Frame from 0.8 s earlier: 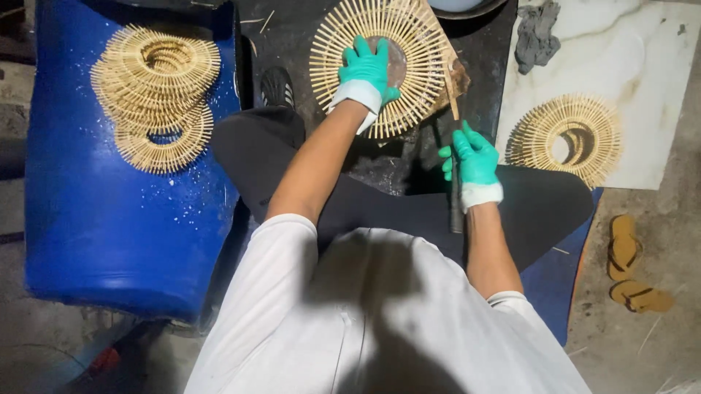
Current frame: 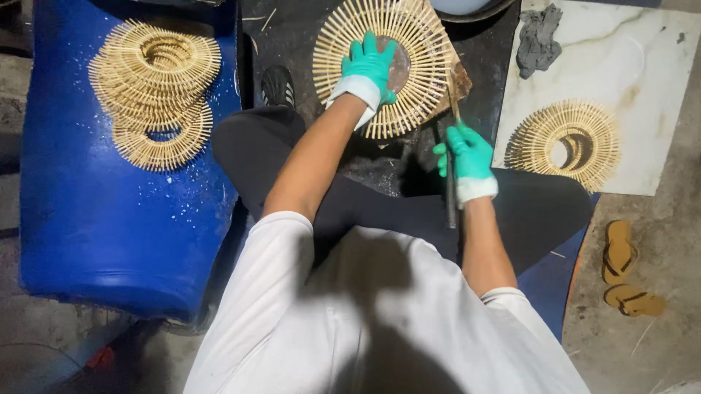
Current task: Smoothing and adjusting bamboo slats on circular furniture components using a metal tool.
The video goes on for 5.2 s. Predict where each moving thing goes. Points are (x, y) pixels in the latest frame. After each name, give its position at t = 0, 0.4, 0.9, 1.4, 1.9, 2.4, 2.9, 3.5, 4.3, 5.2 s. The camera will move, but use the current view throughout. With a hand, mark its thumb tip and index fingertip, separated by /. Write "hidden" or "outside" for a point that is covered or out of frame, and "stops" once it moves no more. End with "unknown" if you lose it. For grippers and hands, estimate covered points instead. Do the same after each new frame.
round spoked bamboo ring: (382, 66) (383, 67) (382, 68) (378, 64) (379, 66) (386, 65) (387, 65) (392, 67) (396, 72) (382, 59)
long dark metal tool: (452, 150) (454, 150) (454, 151) (452, 157) (450, 150) (450, 152) (454, 152) (458, 156) (454, 158) (437, 153)
left hand: (389, 104)/(394, 42) (397, 103)/(399, 47) (390, 104)/(401, 47) (394, 99)/(398, 40) (395, 99)/(403, 49) (390, 101)/(391, 37) (392, 93)/(400, 47) (400, 103)/(409, 71) (397, 122)/(395, 88) (400, 107)/(391, 73)
right hand: (455, 131)/(457, 120) (454, 130)/(455, 120) (454, 133)/(454, 122) (452, 139)/(451, 131) (451, 133)/(452, 122) (453, 132)/(454, 122) (455, 133)/(456, 121) (460, 135)/(461, 123) (456, 139)/(456, 128) (440, 134)/(442, 126)

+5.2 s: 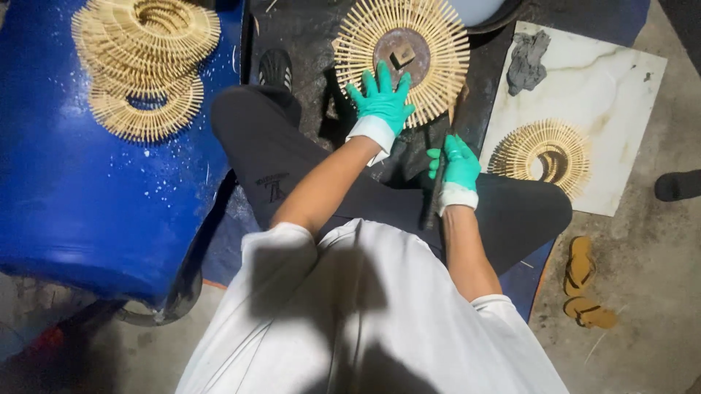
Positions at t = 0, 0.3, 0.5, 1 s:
round spoked bamboo ring: (401, 59) (410, 68) (409, 72) (408, 77)
long dark metal tool: (444, 156) (453, 160) (456, 162) (468, 164)
left hand: (413, 109)/(408, 74) (391, 109)/(400, 83) (394, 113)/(394, 82) (379, 115)/(373, 80)
right hand: (449, 138)/(450, 132) (461, 144)/(462, 136) (464, 146)/(464, 137) (478, 142)/(480, 131)

